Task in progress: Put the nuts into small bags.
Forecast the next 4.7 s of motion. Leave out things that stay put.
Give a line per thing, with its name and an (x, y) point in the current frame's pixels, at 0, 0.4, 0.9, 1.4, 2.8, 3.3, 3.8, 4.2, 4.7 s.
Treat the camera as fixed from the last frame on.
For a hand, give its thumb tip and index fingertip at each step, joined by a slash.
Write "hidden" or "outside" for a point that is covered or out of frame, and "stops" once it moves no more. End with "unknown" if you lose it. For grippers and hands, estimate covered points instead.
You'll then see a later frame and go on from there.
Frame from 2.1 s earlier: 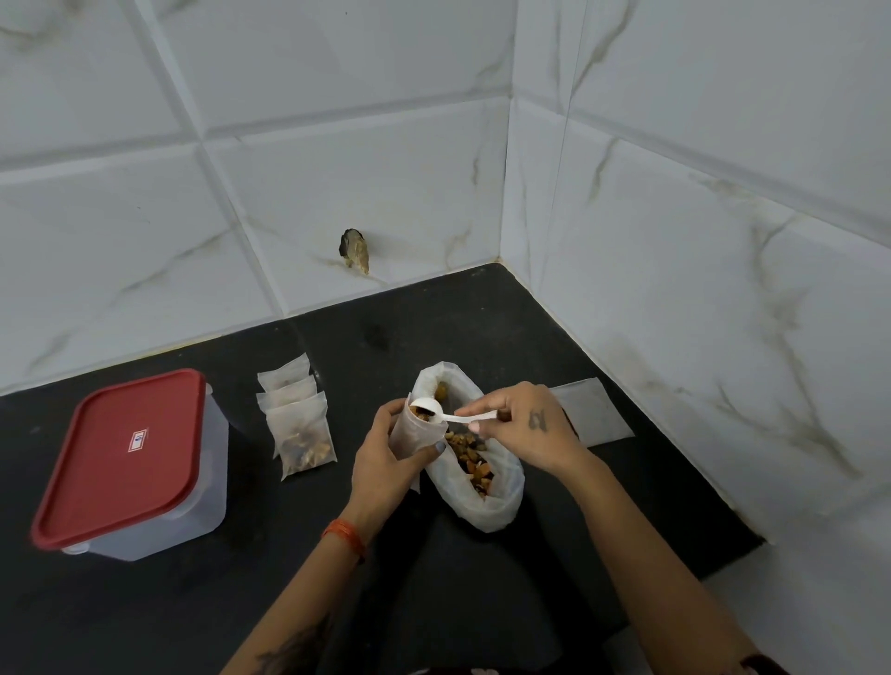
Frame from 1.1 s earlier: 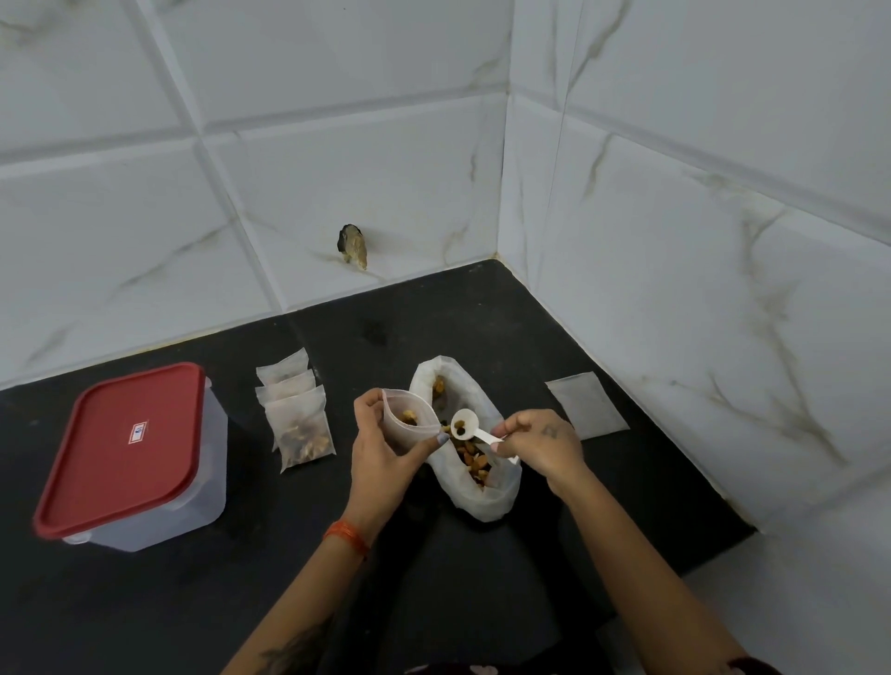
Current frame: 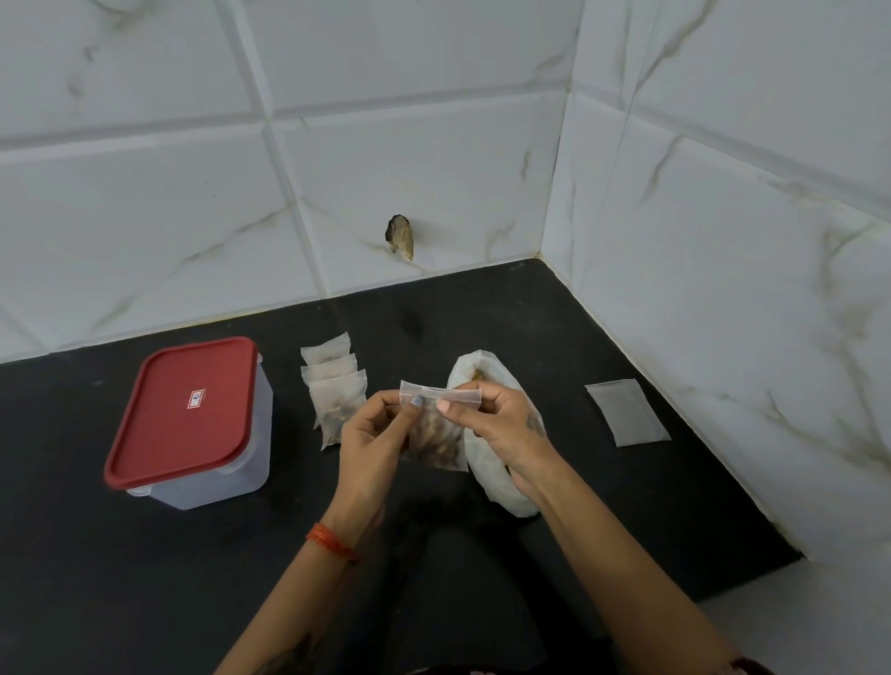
right hand: (440, 405)/(439, 403) (430, 395)/(430, 395) (432, 396)/(431, 396) (435, 391)/(434, 397) (438, 391)/(433, 393) (439, 389)/(434, 389) (439, 387)/(432, 390) (438, 388)/(431, 393) (430, 394)/(430, 401)

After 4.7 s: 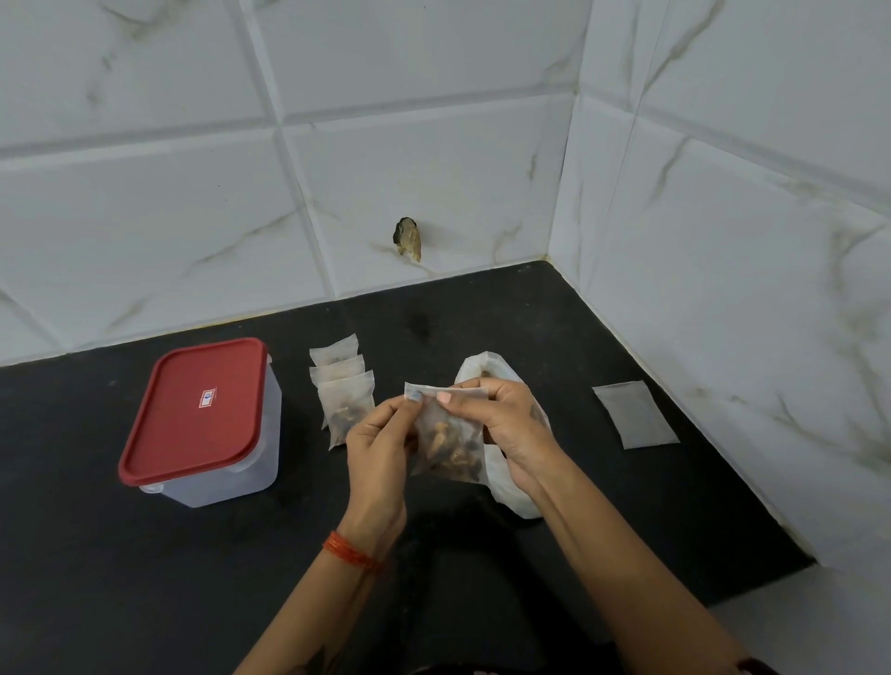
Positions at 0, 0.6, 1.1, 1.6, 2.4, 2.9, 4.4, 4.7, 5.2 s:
small clear zip bag: (447, 433) (438, 434) (399, 450) (358, 439) (355, 426) (349, 430) stops
small clear zip bag: (636, 415) (636, 415) (636, 415) (636, 415) (636, 415) (636, 415) (572, 371) (484, 384) (434, 420)
left hand: (418, 396)/(439, 403) (401, 396)/(421, 403) (358, 420)/(378, 417) (341, 442)/(320, 411) (349, 456)/(335, 412) (386, 405)/(366, 367) (571, 372)/(545, 354) (533, 385)/(494, 359) (467, 432)/(425, 377)
right hand: (437, 394)/(437, 401) (454, 385)/(443, 400) (409, 440)/(417, 404) (367, 430)/(360, 415) (366, 453)/(358, 403) (395, 408)/(391, 356) (582, 377)/(606, 348) (492, 394)/(495, 393) (464, 385)/(458, 374)

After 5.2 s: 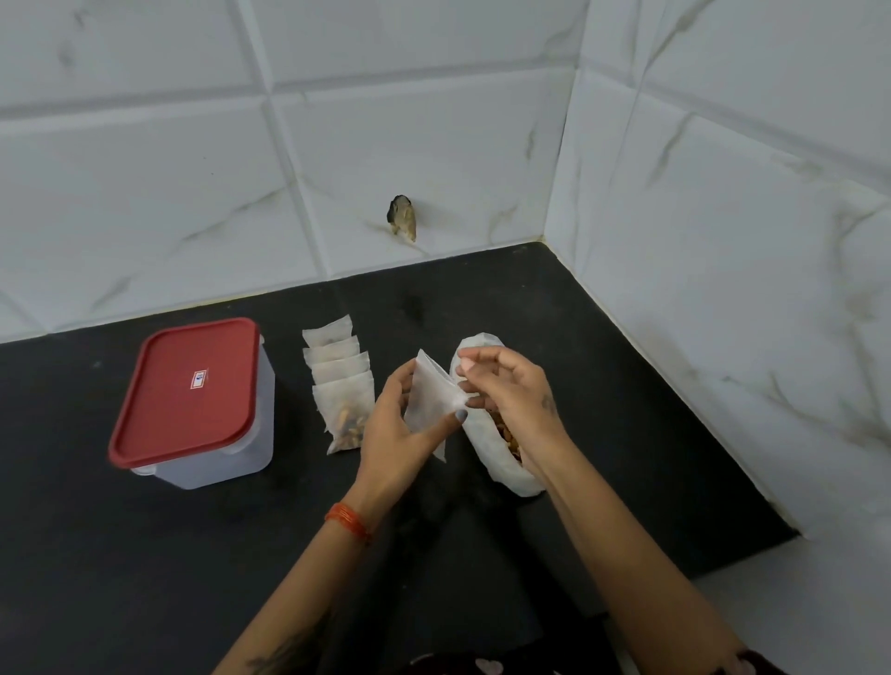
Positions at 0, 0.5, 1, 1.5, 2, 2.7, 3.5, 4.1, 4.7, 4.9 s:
white plastic measuring spoon: (529, 419) (529, 419) (529, 419) (529, 419) (527, 416) (531, 429) (529, 435) (519, 442) (519, 437) (522, 435)
small clear zip bag: (433, 401) (438, 415) (439, 418) (440, 423) (454, 427) (450, 433) (462, 455) (458, 457) (458, 447) (462, 445)
left hand: (466, 413)/(423, 357) (472, 446)/(443, 371) (477, 446)/(450, 378) (466, 446)/(448, 393) (481, 437)/(439, 398) (475, 444)/(435, 405) (487, 445)/(455, 417) (476, 451)/(455, 427) (479, 440)/(453, 408) (488, 444)/(457, 405)
right hand: (464, 365)/(458, 355) (464, 406)/(453, 398) (449, 413)/(452, 390) (511, 387)/(517, 374) (544, 428)/(543, 423) (531, 440)/(532, 435) (532, 448)/(529, 443) (539, 454)/(531, 446) stops

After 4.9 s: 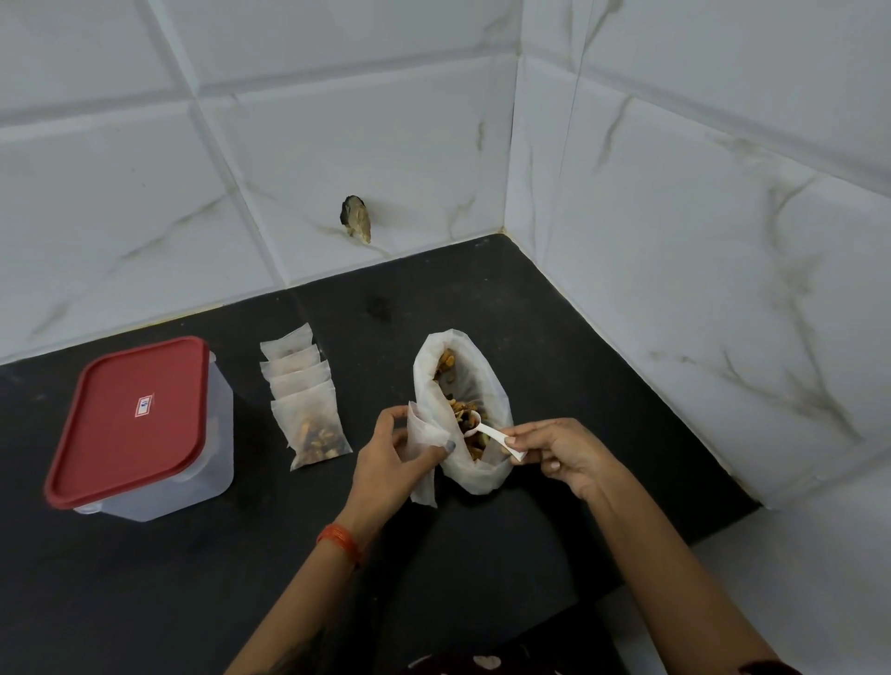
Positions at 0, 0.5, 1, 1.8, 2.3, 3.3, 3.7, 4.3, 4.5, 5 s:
white plastic measuring spoon: (489, 431) (488, 391) (455, 403) (451, 396) (468, 409) (472, 421) (472, 427) (478, 429) (480, 430) (489, 434)
small clear zip bag: (425, 450) (419, 424) (420, 423) (419, 420) (413, 434) (419, 442) (420, 442) (417, 442) (416, 441) (437, 429)
left hand: (451, 445)/(420, 408) (450, 436)/(419, 376) (461, 429)/(429, 374) (454, 429)/(424, 374) (439, 439)/(404, 402) (439, 443)/(411, 408) (441, 442)/(415, 408) (432, 444)/(413, 410) (431, 441)/(408, 409) (454, 423)/(433, 391)
right hand: (508, 450)/(498, 440) (516, 411)/(506, 402) (477, 413)/(464, 402) (478, 401)/(468, 389) (480, 413)/(465, 402) (489, 429)/(474, 417) (482, 432)/(470, 423) (484, 444)/(475, 436) (491, 447)/(480, 436) (500, 454)/(490, 437)

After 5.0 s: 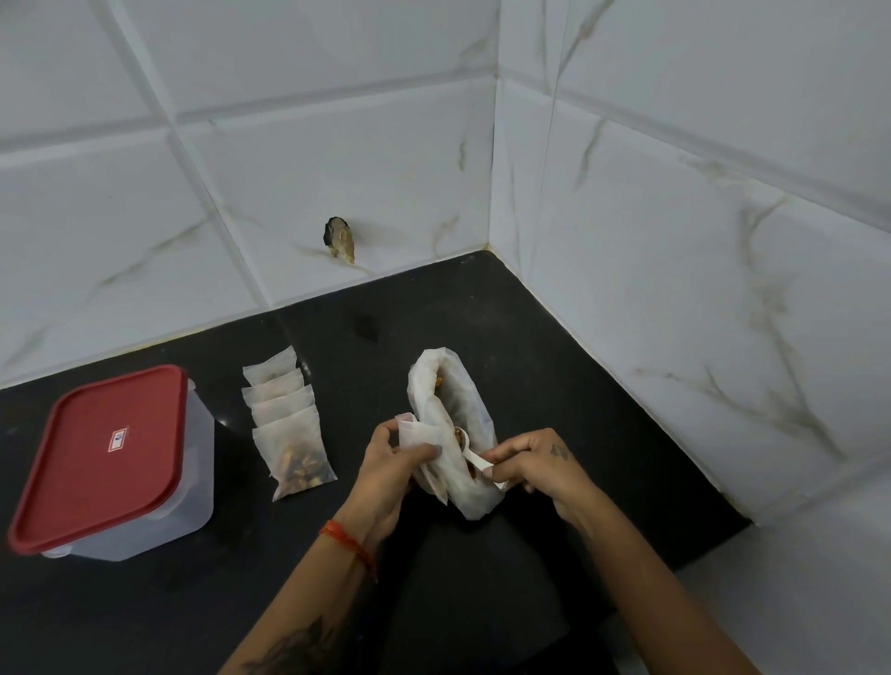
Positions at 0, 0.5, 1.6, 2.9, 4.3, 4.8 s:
white plastic measuring spoon: (475, 458) (470, 453) (430, 435) (457, 461) (456, 466) (461, 476)
small clear zip bag: (422, 454) (402, 461) (399, 443) (390, 470) (403, 493) (402, 494)
left hand: (440, 447)/(418, 414) (424, 460)/(401, 424) (432, 455)/(404, 395) (406, 476)/(382, 431) (425, 480)/(391, 455) (412, 488)/(398, 463)
right hand: (487, 479)/(476, 461) (489, 478)/(476, 462) (444, 435)/(430, 424) (462, 474)/(458, 471) (470, 477)/(456, 474) (471, 494)/(460, 476)

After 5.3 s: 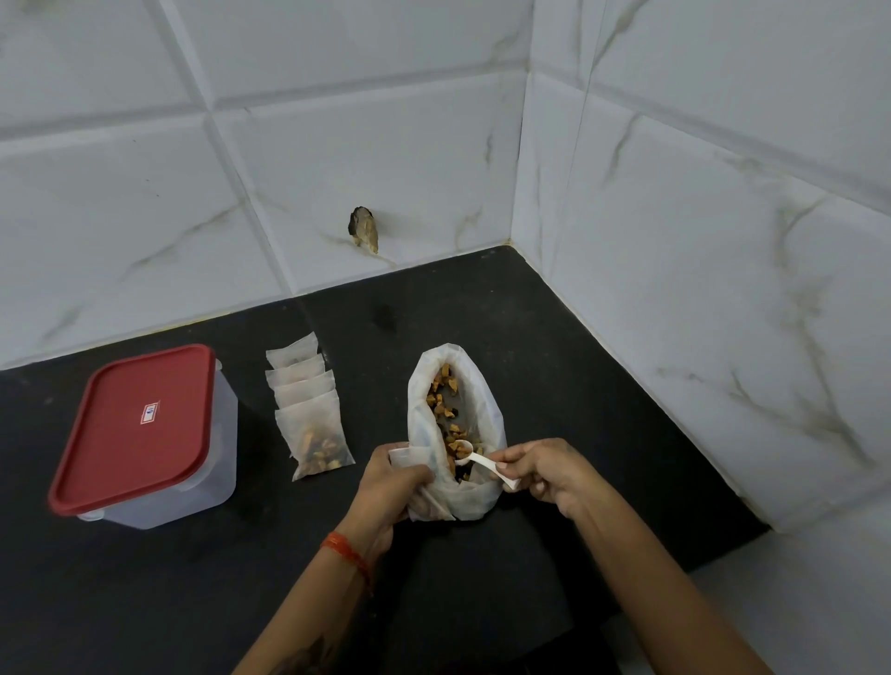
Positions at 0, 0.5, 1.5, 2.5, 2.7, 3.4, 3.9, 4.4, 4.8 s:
white plastic measuring spoon: (480, 461) (485, 446) (427, 413) (461, 403) (432, 421) (432, 422) (467, 405) (479, 442) hidden
small clear zip bag: (419, 482) (418, 481) (412, 434) (411, 431) (414, 436) (415, 438) (411, 431) (410, 435) (402, 435)
left hand: (430, 472)/(412, 446) (438, 461)/(413, 434) (440, 439)/(409, 390) (443, 440)/(407, 391) (444, 443)/(410, 391) (448, 443)/(411, 391) (443, 440)/(405, 391) (450, 444)/(405, 393) (442, 454)/(406, 394)
right hand: (500, 478)/(486, 462) (511, 467)/(497, 452) (463, 434)/(447, 422) (483, 429)/(479, 408) (469, 428)/(454, 421) (477, 420)/(463, 413) (485, 432)/(481, 411) (484, 436)/(485, 427) (416, 431)/(415, 425)

